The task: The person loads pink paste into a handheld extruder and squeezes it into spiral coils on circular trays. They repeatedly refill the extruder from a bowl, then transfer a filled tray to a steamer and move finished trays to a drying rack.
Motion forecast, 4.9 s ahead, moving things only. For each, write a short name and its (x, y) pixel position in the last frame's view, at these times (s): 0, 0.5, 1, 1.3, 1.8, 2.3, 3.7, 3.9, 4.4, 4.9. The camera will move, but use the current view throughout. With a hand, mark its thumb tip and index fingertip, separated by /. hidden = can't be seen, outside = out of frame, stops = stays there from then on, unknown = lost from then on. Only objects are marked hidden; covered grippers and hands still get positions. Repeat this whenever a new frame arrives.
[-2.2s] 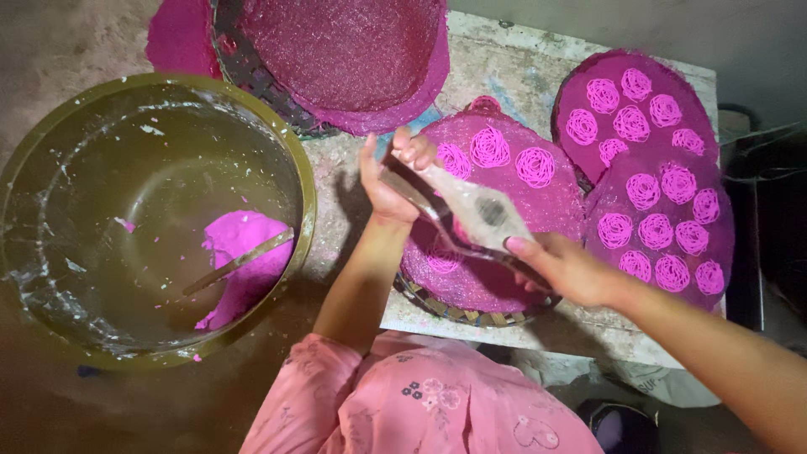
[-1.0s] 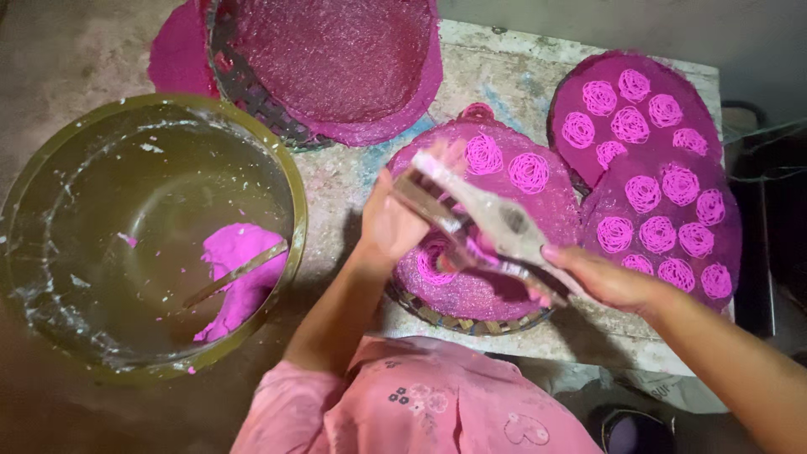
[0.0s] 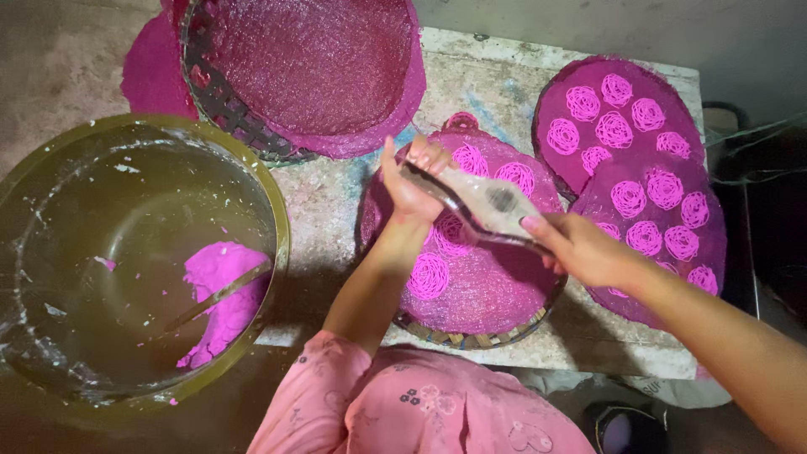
wooden handheld extruder press: (487, 209) (495, 190) (524, 233) (537, 206) (534, 200) (554, 194) (503, 245) (519, 253) (532, 253) (565, 254)
left hand: (385, 136)/(411, 160) (444, 173)/(455, 168) (433, 138)/(483, 137) (449, 120)/(471, 149) (448, 117)/(472, 145) (495, 140)/(527, 169) (413, 168)/(439, 196) (427, 179)/(449, 203) (475, 216)/(490, 239) (470, 268)/(488, 223)
right hand: (528, 222)/(536, 252) (534, 211)/(531, 226) (574, 243)/(566, 288) (579, 226)/(575, 247) (578, 220)/(580, 254) (598, 215)/(584, 216) (550, 266)/(549, 278) (561, 269)/(562, 282) (580, 277)/(580, 294) (603, 313)/(567, 297)

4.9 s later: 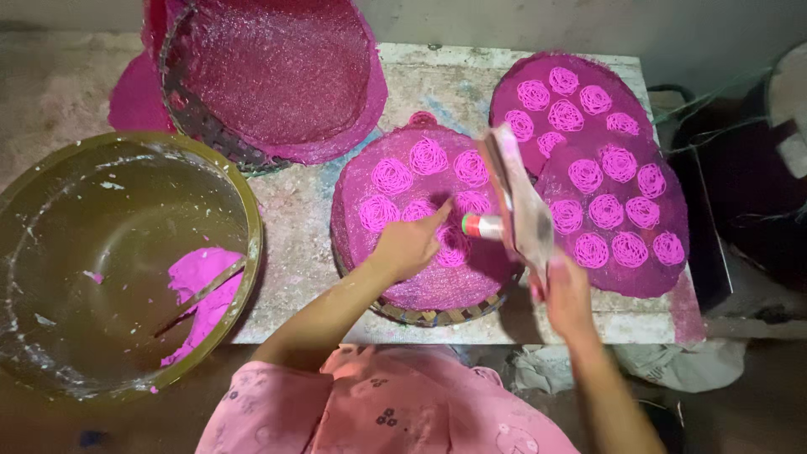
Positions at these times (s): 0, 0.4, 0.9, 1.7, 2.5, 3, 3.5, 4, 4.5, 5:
wooden handheld extruder press: (521, 217) (548, 271) (393, 182) (19, 384) (48, 273) outside outside (0, 311) outside outside
thin flat spatula stick: (202, 295) (202, 295) (202, 295) (202, 295) hidden hidden hidden (150, 243) (177, 259) (121, 311)
left hand: (437, 241)/(448, 196) (309, 280)/(313, 245) (128, 316)/(129, 303) outside/(28, 372) (116, 309)/(136, 289) (55, 275)/(27, 260) (32, 265)/outside (33, 304)/outside (18, 309)/outside outside
right hand: (560, 264)/(530, 258) (533, 327)/(513, 313) (394, 244)/(373, 248) (17, 361)/(55, 322) (48, 206)/outside (36, 245)/(1, 225) (58, 273)/outside (200, 254)/(194, 238) (217, 273)/(223, 271) (169, 289)/(156, 287)

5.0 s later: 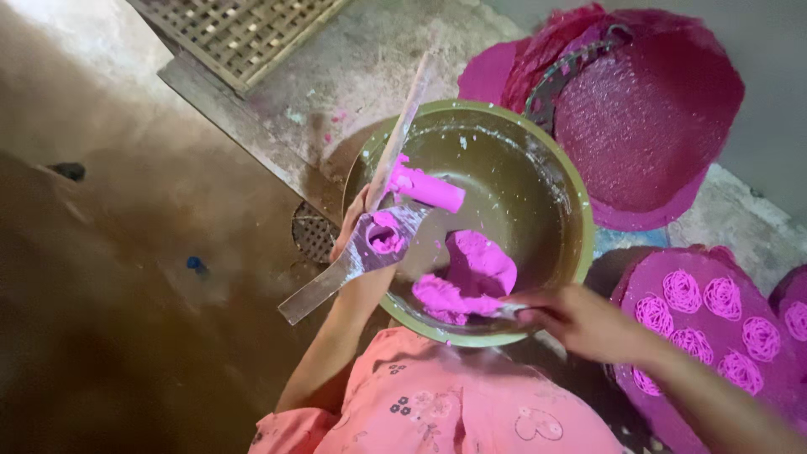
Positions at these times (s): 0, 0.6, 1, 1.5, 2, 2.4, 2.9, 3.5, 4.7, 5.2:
wooden handheld extruder press: (385, 217) (450, 224) (420, 178) (420, 154) (454, 216) (444, 205) (432, 201) (389, 149) outside outside
thin flat spatula stick: (485, 306) (477, 228) (455, 184) (461, 202) (470, 225) (466, 223) (467, 227) (455, 246) (489, 298) (489, 298)
left hand: (403, 227)/(383, 193) (465, 250)/(469, 208) (425, 191)/(424, 166) (424, 177)/(411, 134) (466, 238)/(474, 200) (446, 236)/(458, 190) (434, 215)/(444, 181) (394, 179)/(369, 137) outside (744, 367)/(774, 402)
right hand: (527, 316)/(501, 298) (506, 262)/(483, 238) (494, 233)/(487, 189) (488, 230)/(479, 203) (499, 248)/(494, 233) (510, 253)/(499, 232) (516, 255)/(494, 218) (493, 275)/(479, 246) outside outside

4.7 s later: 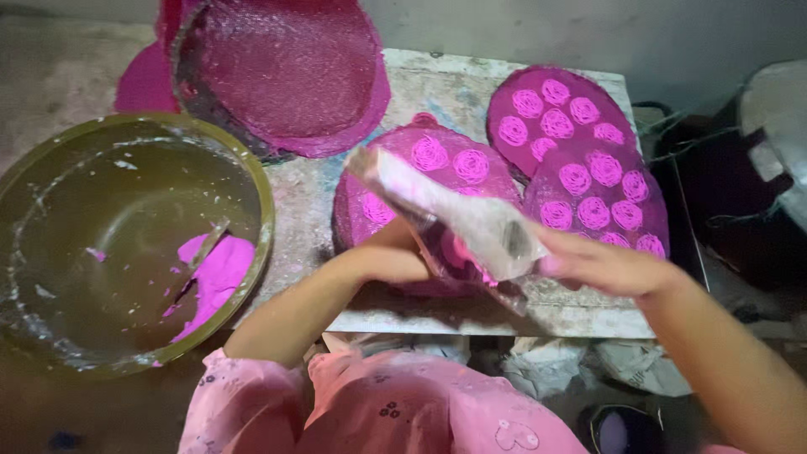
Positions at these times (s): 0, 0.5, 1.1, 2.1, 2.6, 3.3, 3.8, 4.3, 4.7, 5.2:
wooden handheld extruder press: (477, 235) (488, 266) (465, 251) (482, 243) (522, 255) (511, 225) (527, 223) (574, 205) (450, 155) (252, 129)
left hand: (461, 279)/(474, 239) (381, 184)/(411, 194) (365, 175)/(387, 191) (416, 247)/(418, 234) (435, 157)/(471, 168) (437, 140)/(458, 161) (485, 162)/(510, 185) (477, 219)/(471, 188) (291, 264)/(300, 243) (174, 342)/(192, 321)
right hand: (541, 266)/(505, 213) (536, 276)/(518, 311) (502, 264)/(507, 300) (519, 265)/(513, 286) (572, 265)/(546, 300) (553, 238)/(555, 272) (572, 238)/(569, 267) (601, 237)/(569, 254) (449, 194)/(438, 227) (244, 145)/(265, 125)

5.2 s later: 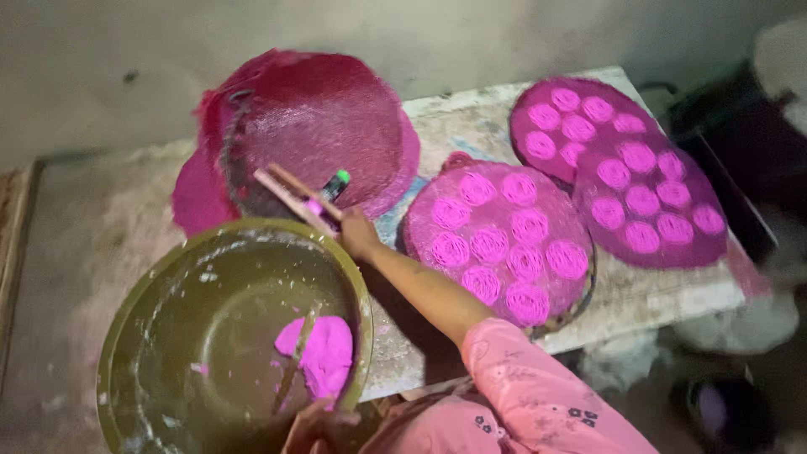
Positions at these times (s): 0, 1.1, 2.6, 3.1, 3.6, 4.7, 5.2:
wooden handheld extruder press: (311, 204) hidden (358, 179) stops
large metal steamer lid: (784, 69) hidden outside outside outside outside outside
left hand: (333, 424)/(342, 400) (457, 354)/(419, 344) unknown
right hand: (318, 221)/(330, 197) outside outside outside outside outside outside

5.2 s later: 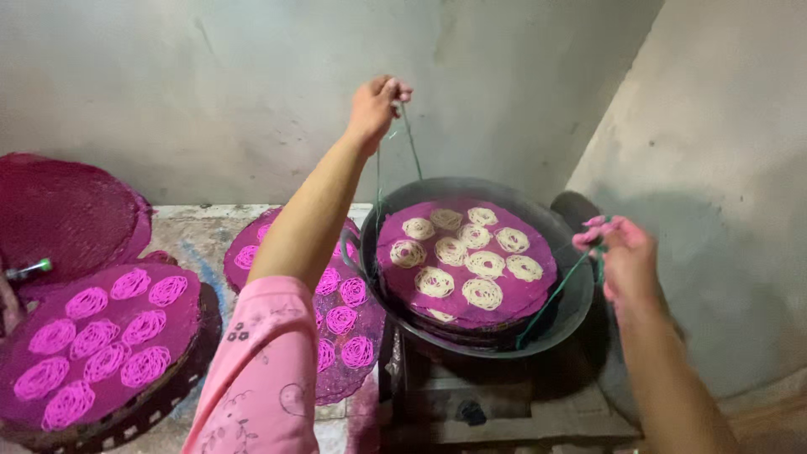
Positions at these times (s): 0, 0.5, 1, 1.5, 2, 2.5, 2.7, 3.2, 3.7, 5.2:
woven bamboo steamer tray with green strings: (467, 325) (518, 294) outside outside outside outside outside outside outside outside
round pink mesh sheet with white coils: (465, 259) (466, 182) outside outside outside outside outside outside outside outside
right hand: (607, 223)/(598, 223) (547, 81)/(536, 87) (238, 220)/(230, 227) outside outside outside outside outside outside outside

